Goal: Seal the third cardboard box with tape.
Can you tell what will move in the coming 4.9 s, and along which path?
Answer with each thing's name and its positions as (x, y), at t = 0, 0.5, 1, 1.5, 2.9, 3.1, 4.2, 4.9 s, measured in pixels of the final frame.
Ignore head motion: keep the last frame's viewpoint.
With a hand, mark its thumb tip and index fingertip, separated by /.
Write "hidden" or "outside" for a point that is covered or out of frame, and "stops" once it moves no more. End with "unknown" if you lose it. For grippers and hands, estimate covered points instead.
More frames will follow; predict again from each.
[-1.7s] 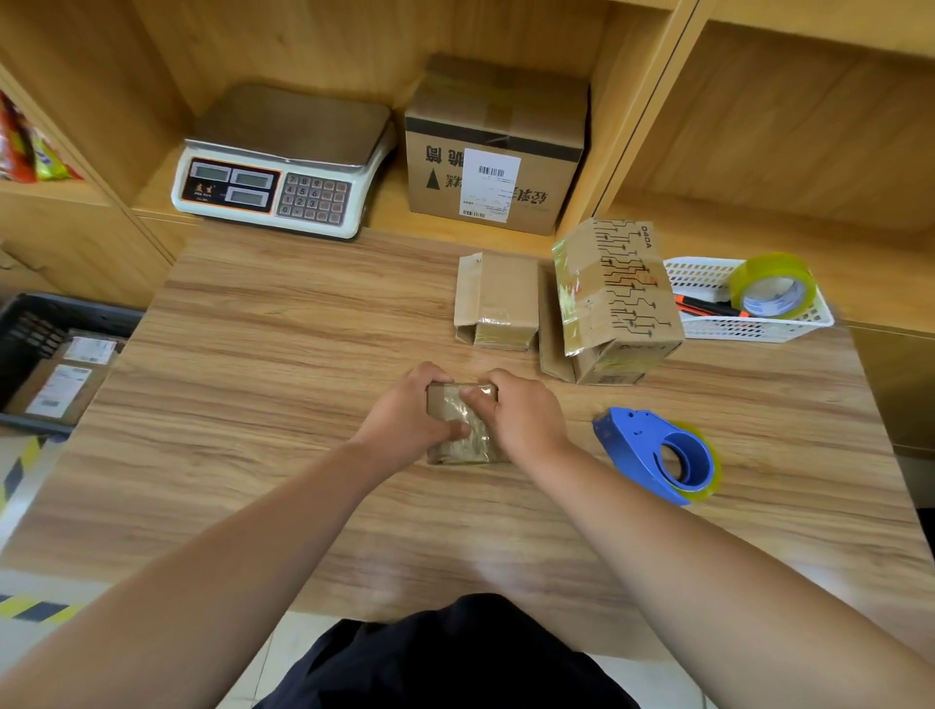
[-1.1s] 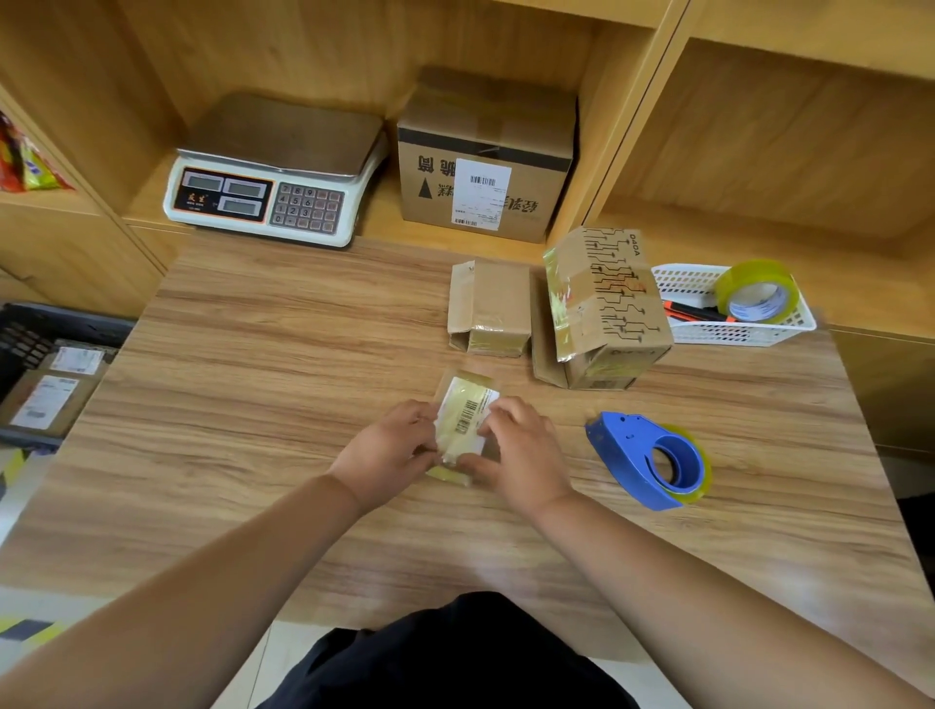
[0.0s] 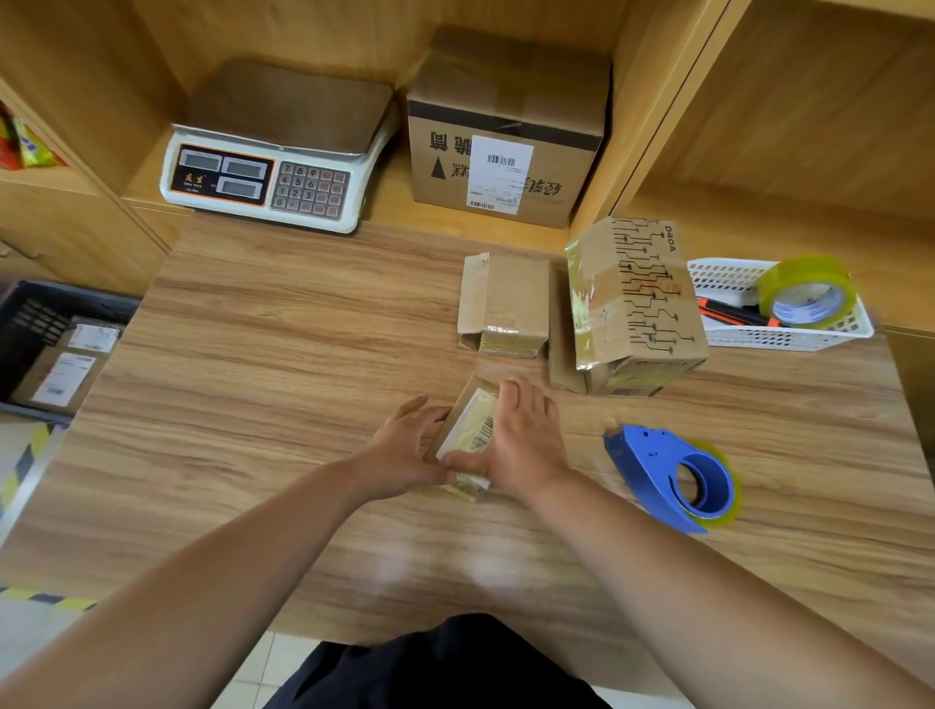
small taped cardboard box with white label: (467, 434) (471, 440) (474, 438) (476, 443) (485, 455) (484, 454) (482, 451) (481, 443)
left hand: (464, 482)/(451, 405) (465, 484)/(462, 411) (462, 476)/(463, 414) (445, 466)/(457, 416) (496, 473)/(493, 386) (487, 454)/(498, 399) (476, 388)/(491, 396) (465, 389)/(467, 396)
right hand: (439, 454)/(502, 392) (458, 408)/(497, 387) (491, 381)/(510, 403) (498, 405)/(498, 419) (473, 470)/(501, 395) (478, 439)/(499, 404) (506, 393)/(505, 409) (509, 397)/(511, 418)

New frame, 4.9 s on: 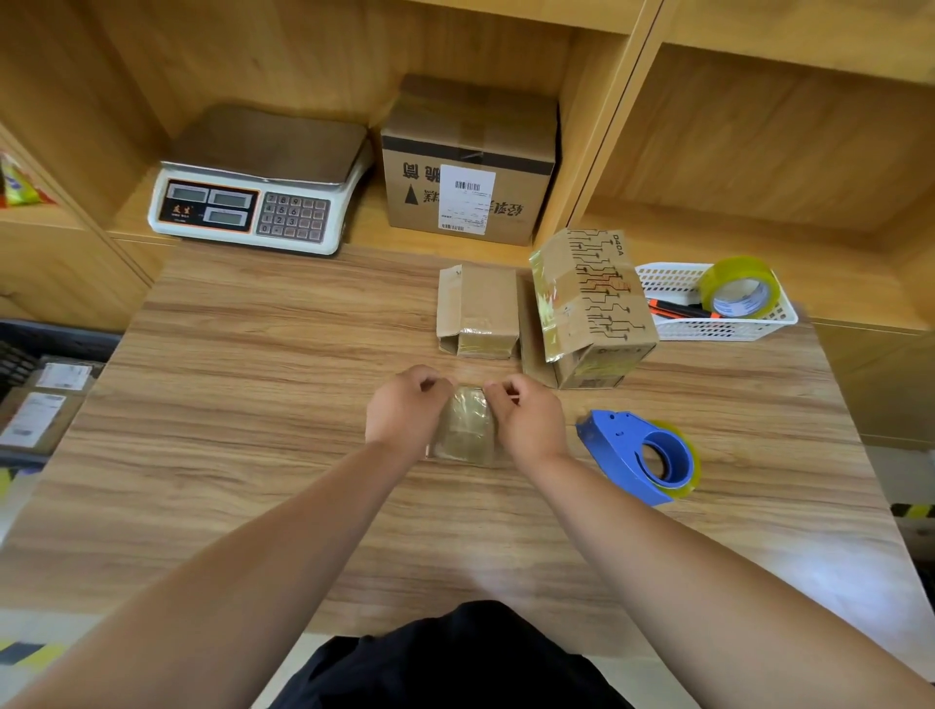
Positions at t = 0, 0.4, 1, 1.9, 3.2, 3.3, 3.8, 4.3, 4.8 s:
small taped cardboard box with white label: (463, 424) (458, 417) (450, 418) (454, 422) (441, 424) stops
left hand: (447, 376)/(449, 383) (453, 436)/(438, 400) (442, 443)/(432, 415) (424, 421)/(431, 404) (406, 404)/(403, 435) (397, 404)/(400, 432) (381, 407)/(390, 419) (401, 443)/(380, 398) (398, 428)/(403, 405)
right hand: (486, 381)/(489, 400) (464, 448)/(475, 432) (430, 426)/(479, 365) (451, 389)/(478, 387) (480, 389)/(476, 399) (480, 389)/(476, 405) (481, 393)/(477, 422) (485, 439)/(471, 414) (478, 425)/(465, 404)

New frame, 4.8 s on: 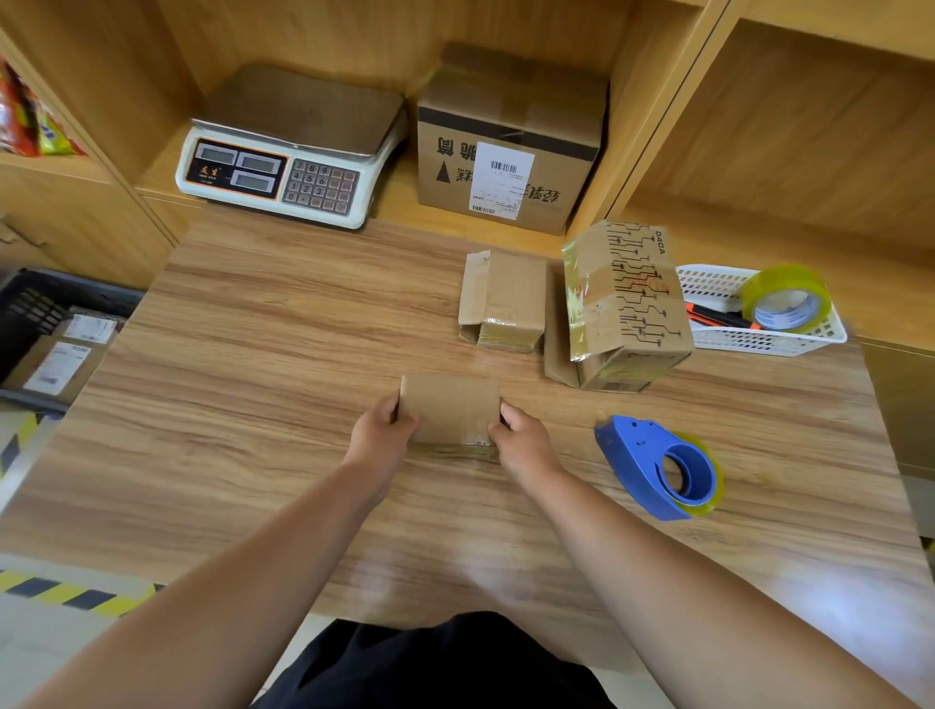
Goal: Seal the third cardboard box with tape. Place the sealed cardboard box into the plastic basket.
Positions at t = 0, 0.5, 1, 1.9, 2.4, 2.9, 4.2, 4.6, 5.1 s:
small taped cardboard box with white label: (450, 415) (449, 412) (444, 416) (422, 400) (411, 414) (316, 489) outside outside outside
left hand: (411, 417)/(418, 393) (424, 423)/(390, 385) (427, 399)/(409, 411) (383, 412)/(364, 362) (364, 435)/(366, 403) (245, 556)/(243, 514) outside outside outside
right hand: (494, 422)/(482, 398) (495, 404)/(502, 395) (454, 400)/(488, 403) (420, 420)/(462, 384) (423, 438)/(438, 419) (331, 525)/(356, 478) outside outside outside

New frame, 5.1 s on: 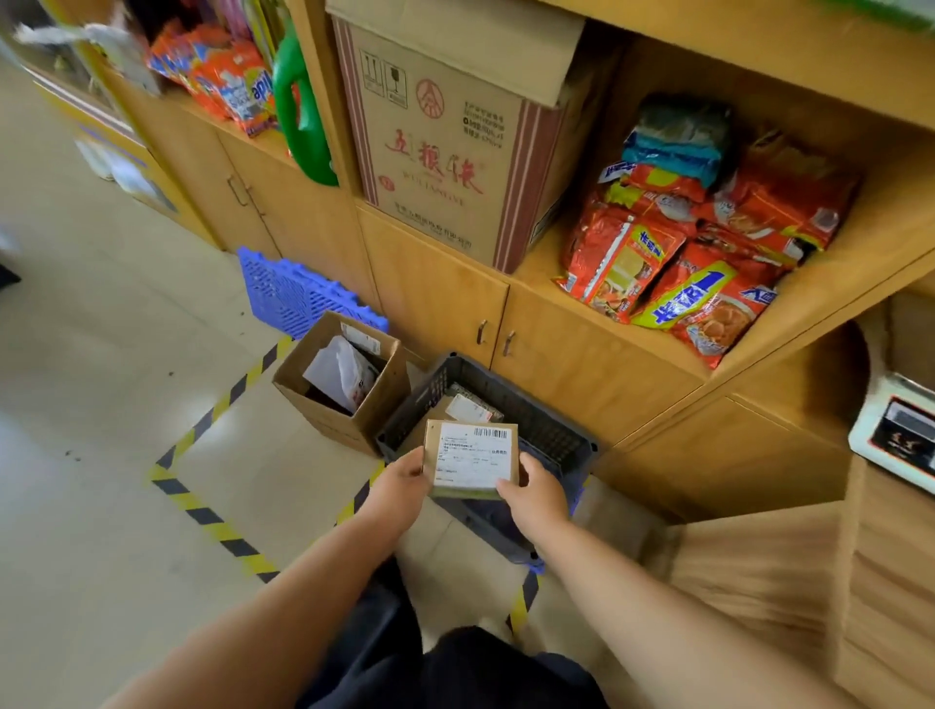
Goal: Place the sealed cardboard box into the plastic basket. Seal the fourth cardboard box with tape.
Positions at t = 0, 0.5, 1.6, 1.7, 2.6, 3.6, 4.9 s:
small taped cardboard box with white label: (472, 458) (444, 421) (462, 406) stops
left hand: (426, 471)/(444, 458) (407, 399)/(419, 403) (446, 409)/(450, 390) (444, 408)/(449, 389) (484, 352)/(499, 358) outside outside
right hand: (500, 477)/(500, 456) (448, 429)/(458, 417) (464, 420)/(476, 405) (465, 419)/(476, 406) (524, 369)/(527, 367) outside outside

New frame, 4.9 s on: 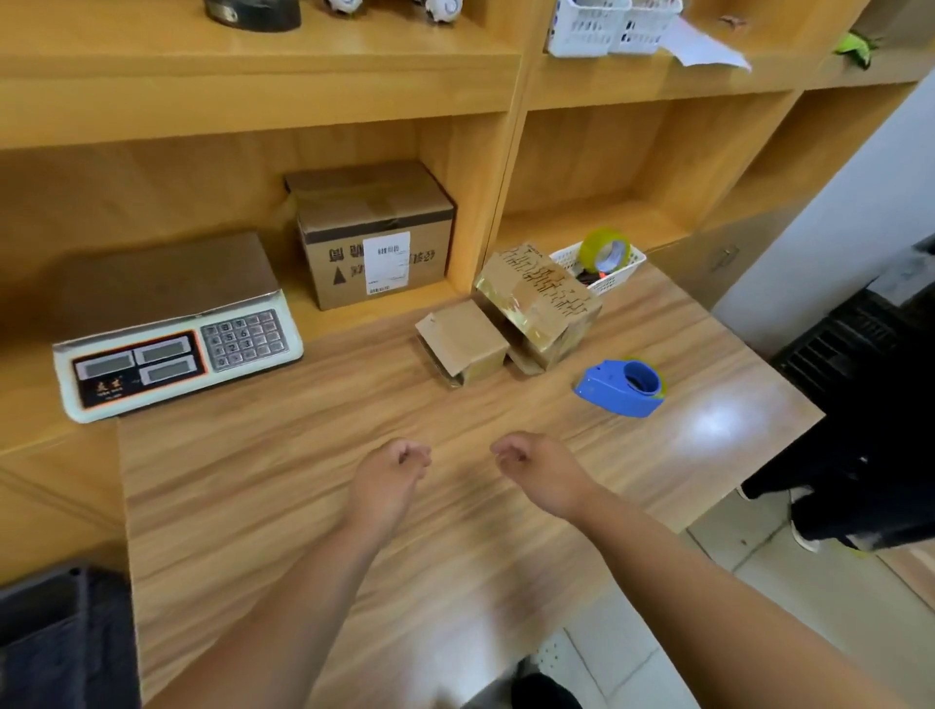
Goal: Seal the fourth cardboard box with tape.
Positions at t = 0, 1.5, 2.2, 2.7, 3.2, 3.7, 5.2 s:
small cardboard box with loose flaps: (463, 342) (471, 340) (493, 409) (488, 417) (486, 431) (490, 453) (499, 440)
left hand: (424, 451)/(435, 456) (464, 357)/(465, 366) (508, 415)/(515, 411) (476, 416)/(460, 415) (480, 439)/(469, 451) (493, 446)/(490, 481) (506, 437)/(451, 419)
right hand: (500, 455)/(490, 450) (518, 359)/(493, 335) (522, 394)/(506, 368) (519, 405)/(512, 389) (501, 415)/(497, 409) (497, 434)/(496, 438) (542, 408)/(531, 407)

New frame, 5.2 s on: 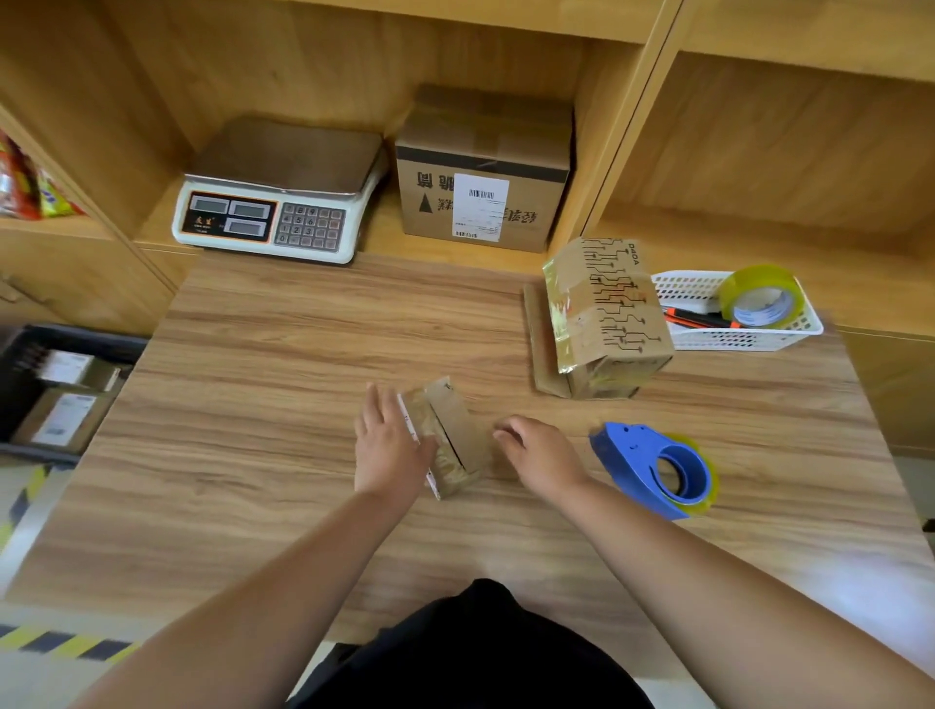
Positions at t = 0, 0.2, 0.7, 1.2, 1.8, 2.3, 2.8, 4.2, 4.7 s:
small cardboard box with loose flaps: (441, 436) (439, 435) (437, 408) (429, 415) (431, 411) (434, 399) (418, 406) (423, 373) (432, 386)
left hand: (433, 435)/(389, 384) (434, 436)/(417, 438) (438, 422)/(404, 392) (422, 440)/(384, 400) (429, 423)/(414, 418) (406, 398)/(399, 378) (364, 379)/(385, 399) (394, 367)/(377, 364) (409, 405)/(398, 369)
right hand: (494, 430)/(494, 424) (465, 429)/(463, 437) (456, 428)/(473, 398) (448, 448)/(471, 380) (461, 443)/(470, 393) (466, 405)/(466, 381) (464, 393)/(451, 370) (452, 379)/(455, 367) (465, 361)/(458, 395)

